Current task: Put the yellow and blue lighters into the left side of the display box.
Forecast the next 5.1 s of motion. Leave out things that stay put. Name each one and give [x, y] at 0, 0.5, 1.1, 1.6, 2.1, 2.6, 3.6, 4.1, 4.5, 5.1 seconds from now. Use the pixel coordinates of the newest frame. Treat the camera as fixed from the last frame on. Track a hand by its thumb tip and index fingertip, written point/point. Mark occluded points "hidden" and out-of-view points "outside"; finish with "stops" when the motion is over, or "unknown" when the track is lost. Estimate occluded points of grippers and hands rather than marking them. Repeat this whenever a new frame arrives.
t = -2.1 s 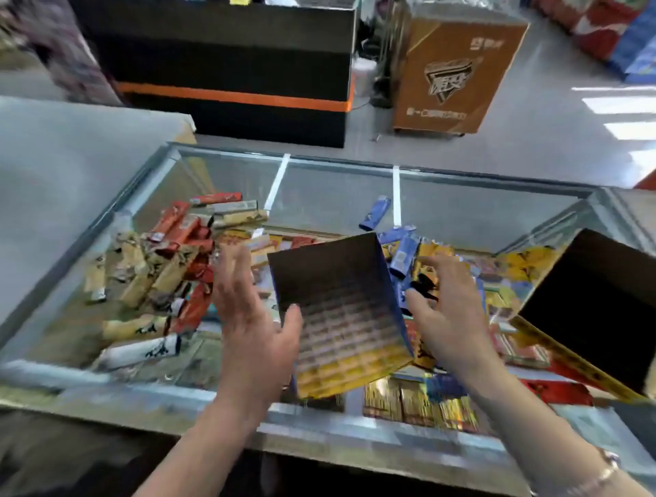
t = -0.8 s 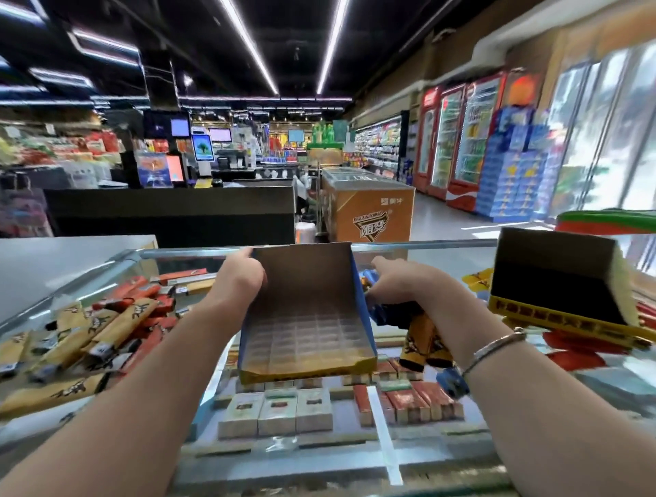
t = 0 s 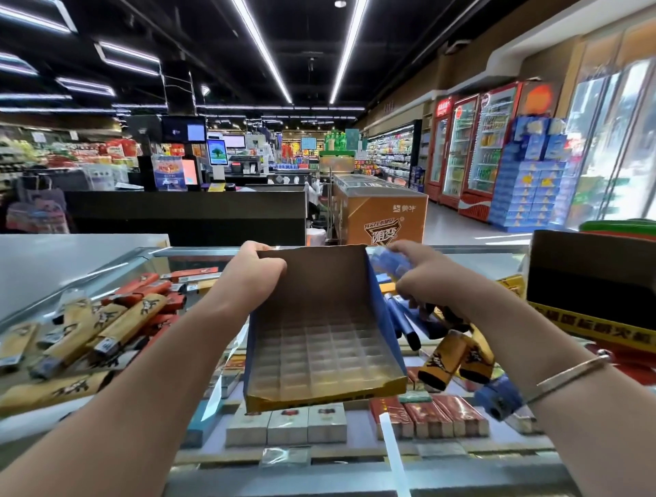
yellow lighter: hidden [370, 252] [274, 251] [253, 285] [264, 267] [260, 279] stops
yellow lighter: hidden [395, 275] [380, 284] [326, 254] [378, 301] [347, 254] [360, 291] [324, 273] [315, 269] [280, 273]
blue lighter: [393, 264] [373, 219] [366, 226] [334, 235] [361, 223] [354, 233] [340, 230] [338, 236] [354, 231] [366, 223]
left hand: [278, 260]/[272, 245] [347, 238]/[352, 233] [276, 220]/[284, 207] [277, 262]/[283, 259] [267, 250]/[277, 233] [268, 247]/[286, 240] [319, 258]/[332, 245] [289, 249]/[312, 246] [282, 265]/[298, 251] [283, 251]/[279, 238]
right hand: [400, 287]/[377, 252] [362, 259]/[348, 230] [341, 245]/[349, 234] [315, 255]/[322, 241] [338, 242]/[347, 228] [335, 251]/[342, 240] [342, 285]/[322, 250] [337, 289]/[314, 251] [345, 280]/[331, 247] [349, 250]/[351, 206]

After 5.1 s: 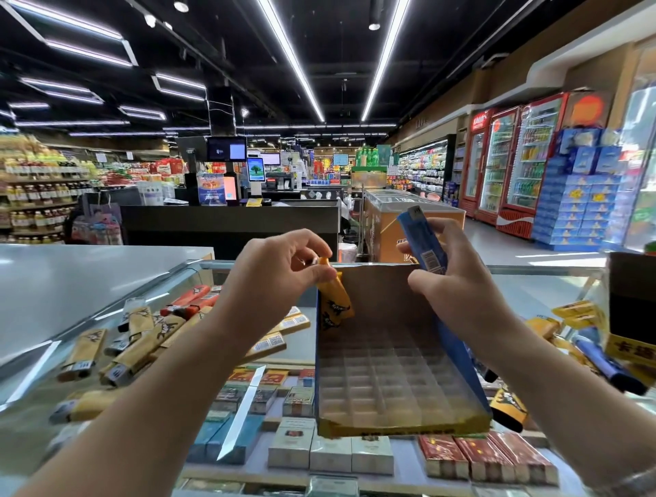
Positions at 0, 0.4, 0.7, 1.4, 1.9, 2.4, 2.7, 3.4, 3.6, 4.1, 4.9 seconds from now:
blue and yellow display box: [390, 351] [383, 350] [378, 350] [379, 353] [376, 353] [373, 355] [374, 355] [374, 349] stops
yellow lighter: [334, 292] [327, 303] [325, 304] [323, 310] [323, 310] [323, 310] [323, 310] [326, 300] stops
blue lighter: [422, 242] [408, 255] [405, 256] [374, 260] [352, 282] [347, 296] [347, 301] [354, 301] stops
left hand: [338, 269]/[334, 256] [337, 273]/[341, 265] [335, 279]/[338, 277] [359, 261]/[372, 242] [343, 268]/[355, 248] [345, 272]/[361, 262] [345, 277]/[359, 271] [335, 295]/[342, 248] [333, 292]/[335, 250] [331, 294]/[338, 255] [330, 293]/[337, 256]
right hand: [404, 269]/[408, 225] [398, 282]/[397, 241] [396, 286]/[395, 247] [384, 293]/[356, 288] [399, 303]/[393, 268] [415, 305]/[393, 269] [415, 304]/[392, 269] [478, 270]/[481, 270] [455, 307]/[491, 308] [446, 332]/[446, 300] [451, 360]/[444, 307]

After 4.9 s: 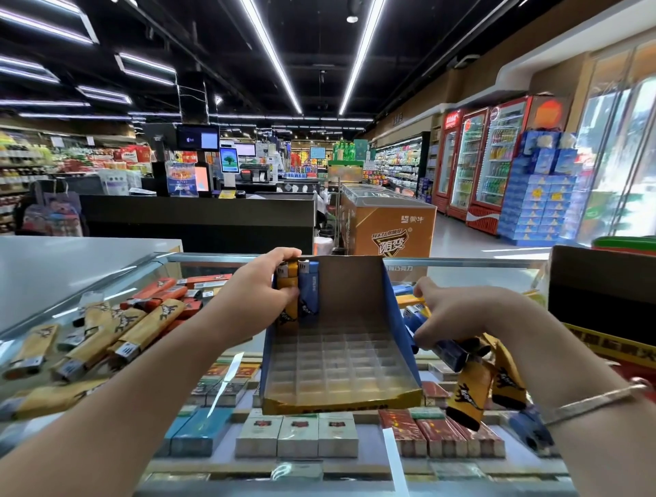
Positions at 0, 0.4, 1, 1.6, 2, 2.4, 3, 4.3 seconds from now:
blue and yellow display box: [339, 335] [337, 335] [343, 340] [346, 344] [346, 344] [347, 340] [343, 335] [360, 345]
blue lighter: [418, 326] [414, 319] [412, 273] [366, 297] [357, 288] [315, 265] [309, 293] [323, 297]
yellow lighter: hidden hidden hidden hidden [383, 327] hidden hidden [357, 296]
yellow lighter: hidden hidden hidden [364, 259] [360, 256] [391, 245] [382, 254] [377, 295]
blue lighter: [448, 350] [447, 343] [441, 266] [401, 288] [399, 291] [407, 257] [398, 262] [396, 287]
left hand: [297, 285]/[304, 248] [295, 285]/[303, 249] [304, 285]/[309, 256] [343, 286]/[362, 243] [333, 260]/[336, 267] [310, 253]/[310, 236] [312, 269]/[314, 254] [342, 282]/[361, 250]
right hand: [411, 347]/[407, 298] [404, 339]/[405, 296] [394, 274]/[392, 248] [352, 283]/[340, 275] [347, 279]/[351, 275] [377, 249]/[388, 233] [371, 262]/[375, 244] [352, 287]/[335, 268]

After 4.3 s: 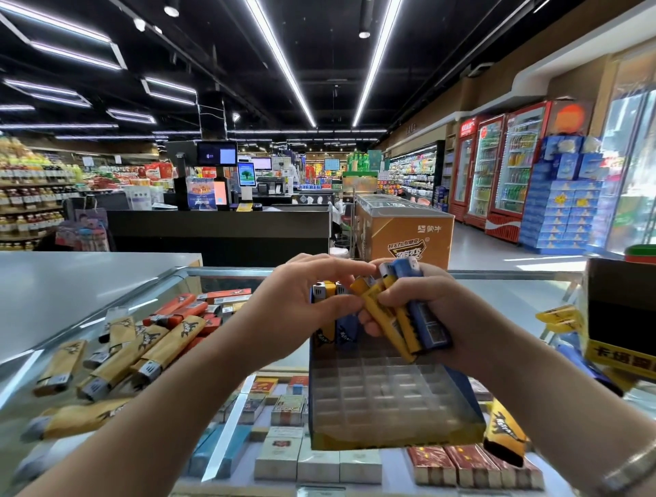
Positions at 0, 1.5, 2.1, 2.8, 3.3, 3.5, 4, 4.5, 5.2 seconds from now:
yellow lighter: [384, 319] [324, 323] [321, 339] [321, 339] [321, 339] hidden hidden hidden hidden
yellow lighter: [402, 314] hidden [408, 325] [393, 339] [330, 312] [327, 316] [323, 325] stops
blue lighter: [422, 305] [423, 280] [425, 315] [414, 325] [435, 274] [414, 279] [405, 285] stops
left hand: [366, 300]/[385, 267] [335, 296]/[339, 293] [359, 288]/[386, 265] [375, 307]/[390, 281] [329, 281]/[352, 271] [331, 283]/[352, 276] [340, 293]/[356, 282] [324, 304]/[338, 291] [329, 306]/[346, 292]
right hand: [376, 306]/[357, 285] [392, 283]/[396, 267] [395, 324]/[378, 299] [389, 340]/[344, 290] [400, 271]/[406, 249] [387, 291]/[387, 272] [386, 300]/[382, 280] stops

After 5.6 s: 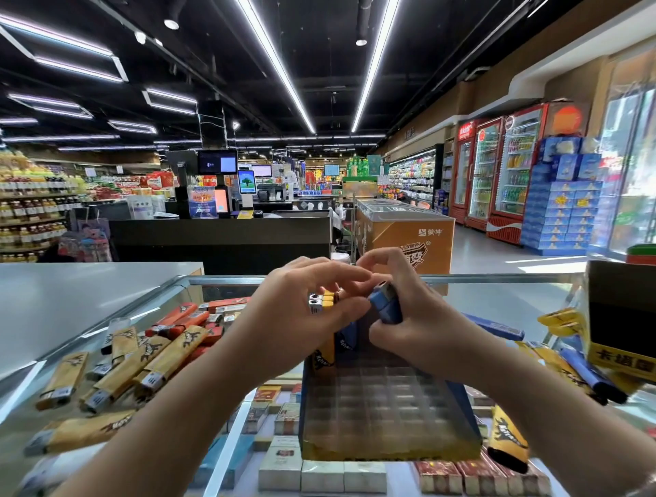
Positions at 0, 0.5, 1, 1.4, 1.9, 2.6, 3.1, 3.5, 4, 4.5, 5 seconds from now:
blue and yellow display box: [381, 376] [381, 376] [382, 373] [383, 373] [380, 372] [364, 364] [353, 359] [353, 359] [355, 359] [367, 367] [398, 381]
yellow lighter: [323, 338] [323, 338] [323, 338] [323, 338] [325, 334] [315, 327] [307, 326] [300, 326] [302, 325] [313, 330] [340, 321]
blue lighter: [386, 304] [389, 324] [349, 312] [347, 330] [345, 332] [332, 323] [318, 320] [317, 320] [321, 321] [335, 325] [360, 332]
yellow lighter: hidden hidden hidden hidden hidden hidden hidden hidden hidden [436, 288] [412, 296]
blue lighter: hidden hidden hidden hidden hidden hidden hidden hidden hidden [452, 290] [446, 333]
left hand: [375, 305]/[390, 276] [373, 317]/[386, 304] [347, 285]/[355, 272] [358, 305]/[360, 297] [353, 315]/[359, 288] [339, 303]/[335, 288] [324, 294]/[319, 283] [320, 295]/[318, 285] [324, 298]/[323, 288] [337, 308]/[339, 293] [395, 332]/[393, 243]
right hand: [363, 324]/[352, 271] [372, 346]/[335, 291] [381, 305]/[382, 278] [379, 309]/[379, 283] [410, 273]/[407, 258] [431, 354]/[428, 351] [434, 325]/[391, 289] [433, 335]/[403, 311] [433, 355]/[413, 340] [425, 313]/[429, 294] [386, 265]/[382, 285]

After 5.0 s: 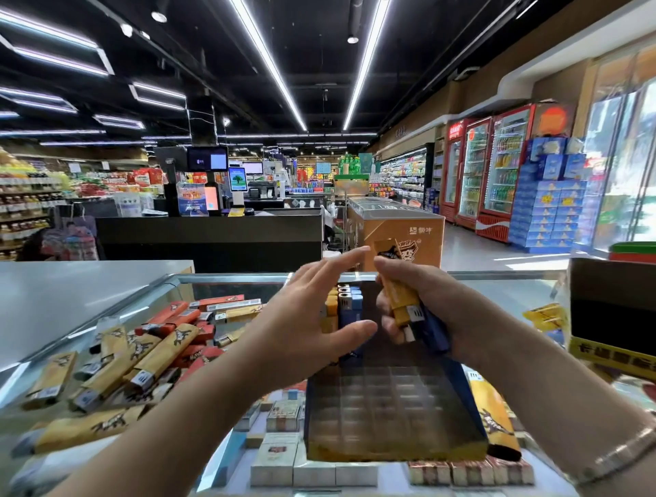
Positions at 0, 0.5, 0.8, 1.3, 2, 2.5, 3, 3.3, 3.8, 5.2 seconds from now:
yellow lighter: [401, 292] [385, 312] [376, 299] [315, 276] [329, 330] [326, 342] [325, 350] stops
blue lighter: [415, 328] [408, 344] [403, 327] [411, 310] [408, 315] [405, 319] [376, 322] [368, 320] [359, 284] [351, 337]
blue lighter: [434, 328] [430, 344] [423, 331] [434, 323] [430, 326] [427, 328] [411, 336] [420, 336] [443, 302] [434, 315]
left hand: [384, 327]/[382, 241] [386, 324]/[399, 302] [384, 300]/[381, 285] [330, 261]/[315, 246] [340, 314]/[336, 296] [348, 330]/[345, 321] [352, 300]/[363, 264] [362, 318]/[367, 295] [353, 299]/[364, 272] [358, 316]/[360, 308]
right hand: [375, 263]/[372, 282] [366, 268]/[361, 305] [371, 254]/[369, 305] [372, 256]/[382, 282] [367, 260]/[379, 287] [365, 266]/[377, 290] [368, 332]/[339, 315] [354, 307]/[321, 299] [400, 271]/[385, 258] [394, 286]/[378, 279]

